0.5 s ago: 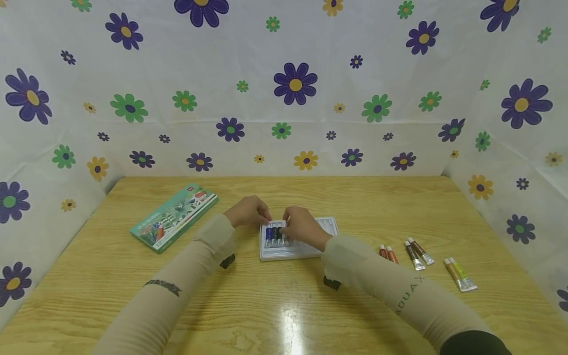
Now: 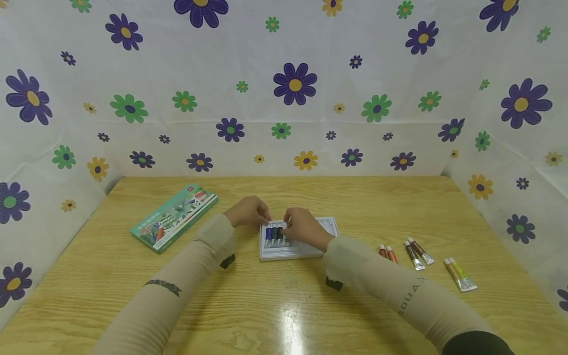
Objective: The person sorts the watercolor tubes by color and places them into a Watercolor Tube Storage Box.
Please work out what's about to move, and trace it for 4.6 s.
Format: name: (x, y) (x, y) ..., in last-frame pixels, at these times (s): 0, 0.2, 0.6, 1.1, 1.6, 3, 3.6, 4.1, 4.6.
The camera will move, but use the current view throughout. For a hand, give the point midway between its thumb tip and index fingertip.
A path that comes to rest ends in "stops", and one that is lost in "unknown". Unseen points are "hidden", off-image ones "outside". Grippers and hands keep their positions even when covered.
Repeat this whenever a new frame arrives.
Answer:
right hand: (275, 225) (277, 225) (276, 230) (276, 229) (276, 230) (278, 229) (326, 212) (375, 219) (393, 232)

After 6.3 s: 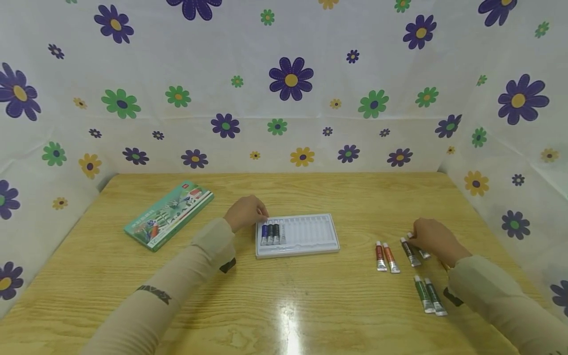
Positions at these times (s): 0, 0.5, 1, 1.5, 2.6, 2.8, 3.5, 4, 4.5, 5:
reddish-brown paint tube: (419, 248) (418, 247) (404, 227) (339, 216) (288, 231) (287, 231) (287, 228) (287, 231) stops
right hand: (395, 240) (395, 237) (381, 220) (321, 212) (277, 225) (277, 222) (276, 225) (276, 233) stops

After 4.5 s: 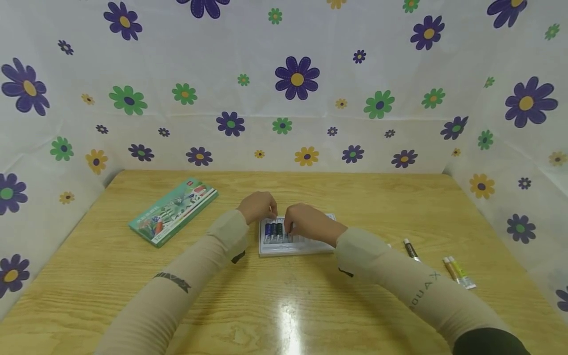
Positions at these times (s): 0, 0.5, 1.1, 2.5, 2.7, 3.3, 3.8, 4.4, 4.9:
right hand: (280, 230) (278, 229) (277, 230) (282, 229) (282, 228) (299, 224) (330, 216) (376, 223) (388, 234)

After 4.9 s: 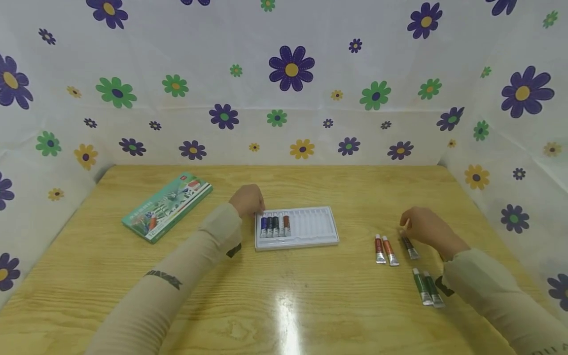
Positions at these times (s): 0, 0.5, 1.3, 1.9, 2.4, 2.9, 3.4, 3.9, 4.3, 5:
dark brown paint tube: (409, 246) (409, 247) (403, 231) (353, 207) (303, 212) (292, 223) stops
right hand: (383, 227) (385, 233) (377, 222) (333, 199) (288, 204) (277, 211) (278, 210) (278, 213) (279, 215) (280, 219)

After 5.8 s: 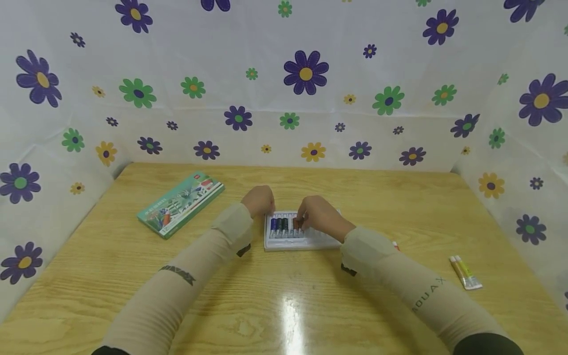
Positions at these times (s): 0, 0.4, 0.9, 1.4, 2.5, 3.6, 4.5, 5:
right hand: (290, 222) (291, 222) (290, 223) (289, 224) (292, 222) (291, 224) (364, 232) (376, 240)

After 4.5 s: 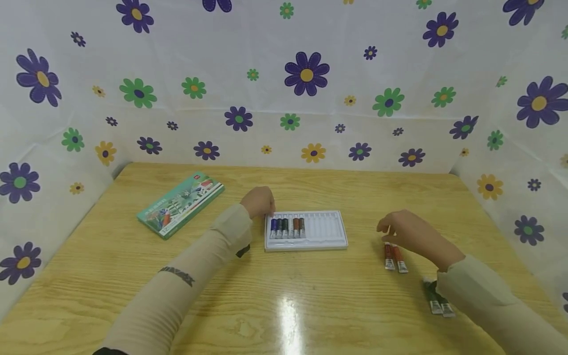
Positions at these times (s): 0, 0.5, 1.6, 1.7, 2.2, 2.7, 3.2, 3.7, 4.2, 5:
orange paint tube: (399, 257) (399, 257) (404, 249) (400, 243) (352, 215) (314, 214) (307, 224) stops
right hand: (364, 233) (376, 240) (376, 237) (373, 231) (331, 208) (297, 205) (293, 214) (293, 215) (294, 220) (296, 223)

